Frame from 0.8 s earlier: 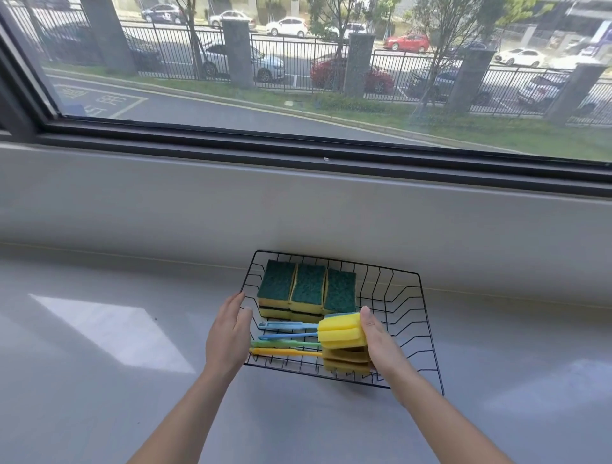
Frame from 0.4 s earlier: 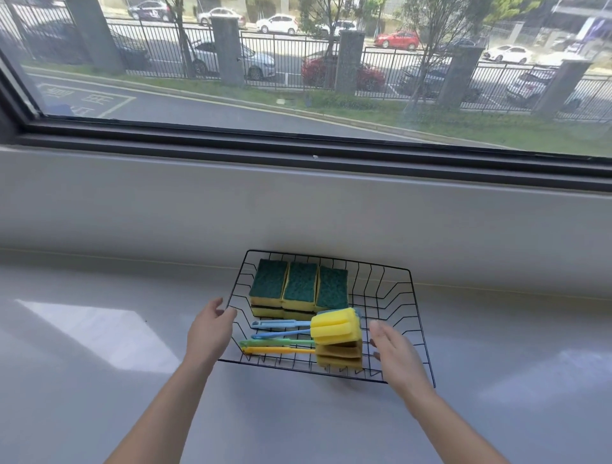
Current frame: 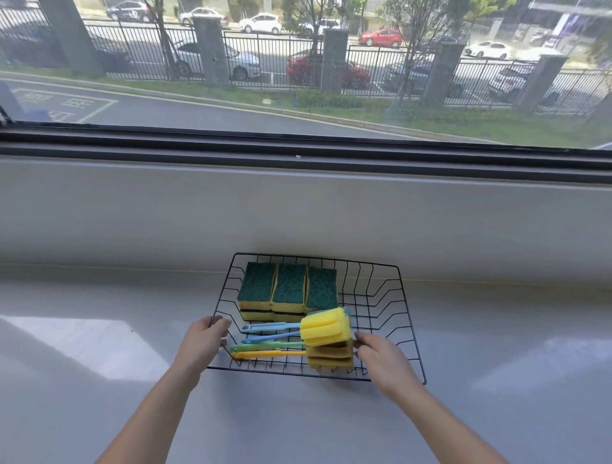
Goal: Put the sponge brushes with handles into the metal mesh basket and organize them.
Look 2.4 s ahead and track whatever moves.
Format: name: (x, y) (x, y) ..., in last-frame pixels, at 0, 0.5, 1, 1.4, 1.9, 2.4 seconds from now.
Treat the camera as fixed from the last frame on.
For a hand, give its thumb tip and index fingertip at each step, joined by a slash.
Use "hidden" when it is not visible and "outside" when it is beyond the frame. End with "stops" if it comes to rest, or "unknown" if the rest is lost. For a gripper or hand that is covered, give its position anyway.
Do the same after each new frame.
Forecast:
left hand: (228, 319)/(230, 327) (224, 318)/(228, 326) (222, 317)/(211, 308) (245, 319)/(226, 296) (245, 317)/(228, 290) (302, 356)/(304, 320)
right hand: (362, 350)/(350, 350) (361, 351)/(347, 350) (357, 317)/(350, 317) (345, 305)/(335, 318) (366, 311)/(357, 313) (372, 363)/(345, 337)

